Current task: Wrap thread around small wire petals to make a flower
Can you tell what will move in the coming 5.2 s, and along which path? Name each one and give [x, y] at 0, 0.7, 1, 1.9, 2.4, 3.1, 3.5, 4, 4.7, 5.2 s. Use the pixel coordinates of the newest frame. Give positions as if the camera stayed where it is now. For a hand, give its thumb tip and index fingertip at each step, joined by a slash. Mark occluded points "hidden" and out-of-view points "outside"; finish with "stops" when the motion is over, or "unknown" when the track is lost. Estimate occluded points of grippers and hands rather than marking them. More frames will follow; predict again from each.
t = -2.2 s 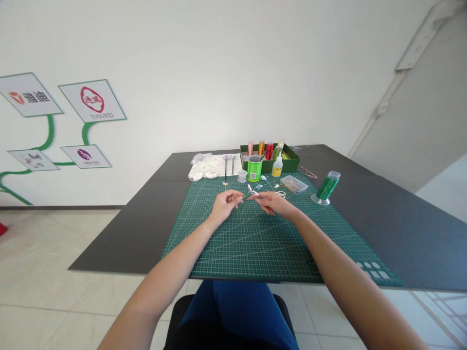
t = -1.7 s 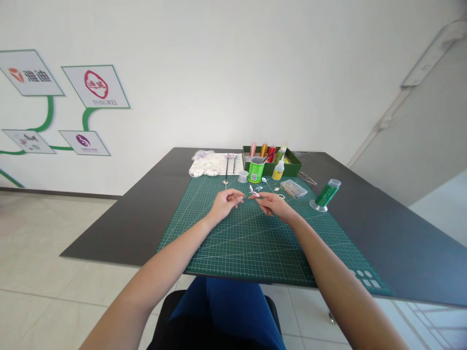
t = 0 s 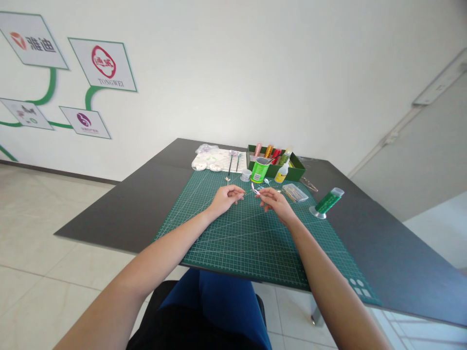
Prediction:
right hand: [260, 197]/[259, 194] [256, 198]/[249, 192] [253, 203]/[244, 195] [254, 201]/[245, 199] [251, 202]/[243, 199] [251, 202]/[242, 199] [251, 202]/[242, 199] [250, 203]/[241, 201] stops

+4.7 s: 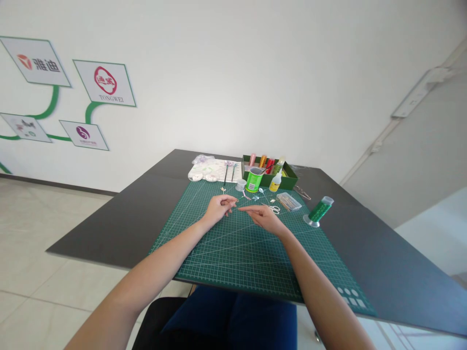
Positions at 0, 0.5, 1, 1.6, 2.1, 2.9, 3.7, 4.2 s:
wire stem with pink and white petals: [246, 195] [245, 195] [245, 197] [245, 200] [247, 202] [249, 205] stops
left hand: [237, 203]/[237, 201] [236, 203]/[237, 200] [235, 204]/[236, 201] [234, 205]/[238, 205] [233, 206]/[238, 207] [234, 210]/[240, 212] stops

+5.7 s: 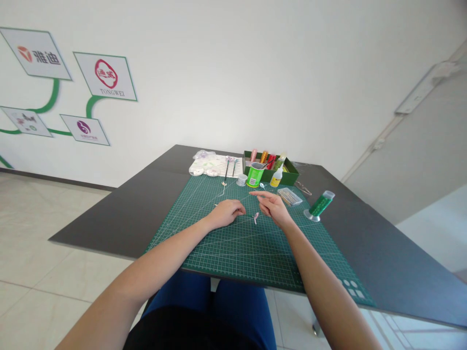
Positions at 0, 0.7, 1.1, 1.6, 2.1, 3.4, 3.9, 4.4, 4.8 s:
wire stem with pink and white petals: [255, 218] [260, 220] [262, 214] [261, 205] [259, 201] hidden [252, 192] [249, 191] [248, 190]
left hand: [242, 213]/[245, 215] [246, 215]/[248, 218] [250, 213]/[248, 214] [250, 208]/[246, 208] [249, 205]/[244, 205] unknown
right hand: [257, 197]/[249, 195] [256, 198]/[249, 197] [254, 201]/[248, 200] [251, 204]/[246, 203] [250, 206]/[245, 206] [247, 211]/[241, 211] [246, 213]/[239, 212] [245, 214]/[238, 215] [245, 215]/[237, 216]

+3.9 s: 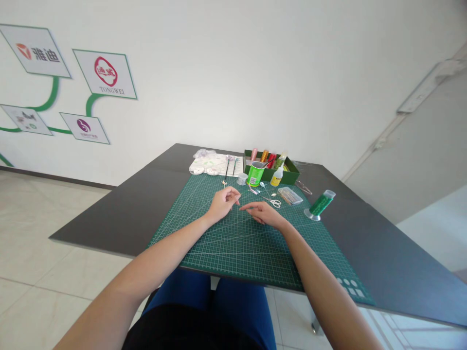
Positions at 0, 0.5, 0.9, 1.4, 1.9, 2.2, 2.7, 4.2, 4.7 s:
wire stem with pink and white petals: [252, 191] [250, 190] [248, 189] [247, 190] [248, 193] [248, 196] [250, 200] [255, 215] [257, 219]
left hand: [241, 195]/[240, 197] [240, 195]/[238, 197] [238, 195]/[237, 197] [237, 195]/[236, 197] [237, 197]/[237, 199] [237, 199]/[237, 201] [237, 202]/[238, 205] [240, 211]/[243, 215] [243, 213]/[245, 217]
right hand: [246, 212]/[239, 211] [245, 213]/[238, 214] [245, 214]/[237, 215] [245, 214]/[237, 214] [245, 214]/[236, 215] [245, 214]/[236, 214] [246, 215]/[237, 216] [253, 202]/[244, 202] [253, 204]/[246, 203]

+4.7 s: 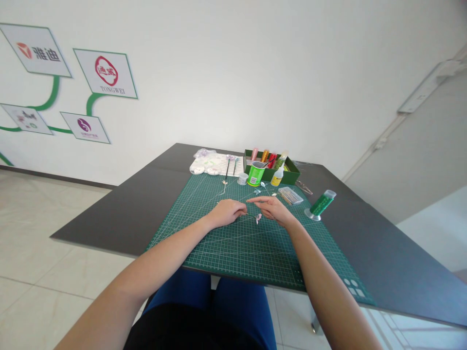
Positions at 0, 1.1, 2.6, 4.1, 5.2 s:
wire stem with pink and white petals: [258, 219] [263, 215] [261, 204] [249, 190] [246, 187]
left hand: [244, 213]/[246, 216] [249, 211]/[248, 214] [246, 203]/[250, 204] [239, 197]/[239, 195] [238, 194]/[237, 193]
right hand: [254, 204]/[247, 203] [253, 206]/[247, 206] [251, 208]/[244, 207] [250, 207]/[243, 211] [269, 194]/[270, 192]

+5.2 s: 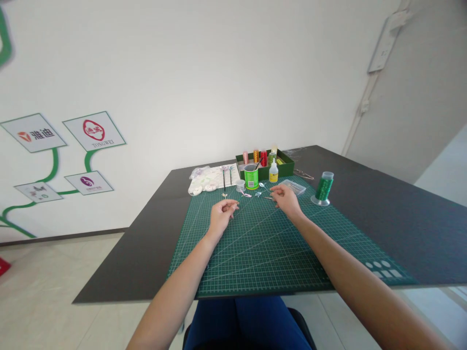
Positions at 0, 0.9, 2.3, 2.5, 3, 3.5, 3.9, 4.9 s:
wire stem with pink and white petals: [244, 194] [245, 196] [258, 208] [258, 207] [249, 197] [241, 192] stops
left hand: [238, 205]/[238, 203] [236, 206]/[238, 204] [244, 212]/[248, 212] [243, 212]/[247, 212] [239, 205]/[241, 201] [235, 202]/[235, 198] stops
right hand: [270, 194]/[270, 191] [248, 214]/[242, 216] [259, 200]/[249, 194] [257, 201]/[249, 195] [252, 210]/[246, 205] [251, 214]/[244, 211] [252, 216]/[247, 218] [253, 221]/[248, 224]

